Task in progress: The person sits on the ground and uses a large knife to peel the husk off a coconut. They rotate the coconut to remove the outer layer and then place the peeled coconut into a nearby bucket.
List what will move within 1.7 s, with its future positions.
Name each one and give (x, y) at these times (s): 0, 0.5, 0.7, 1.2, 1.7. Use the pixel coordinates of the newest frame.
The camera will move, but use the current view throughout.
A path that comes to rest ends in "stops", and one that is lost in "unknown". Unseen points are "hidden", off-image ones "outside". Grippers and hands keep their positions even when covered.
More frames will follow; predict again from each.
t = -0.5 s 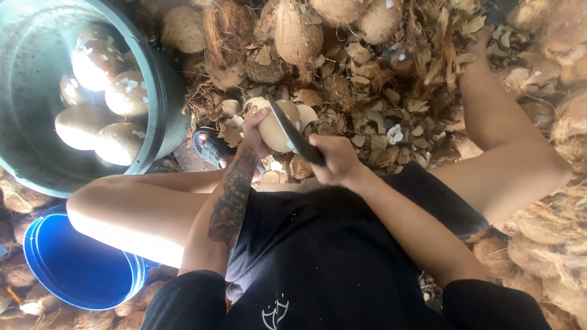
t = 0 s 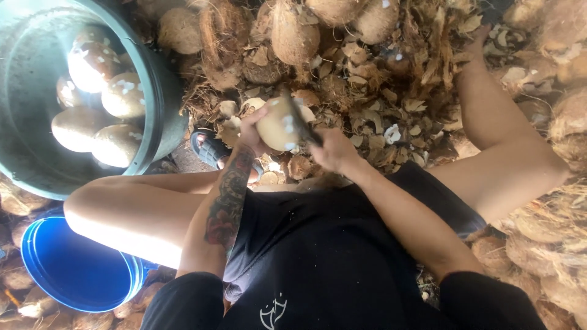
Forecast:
large dark knife: (300, 121) (307, 119) (299, 119) (298, 127) (295, 137)

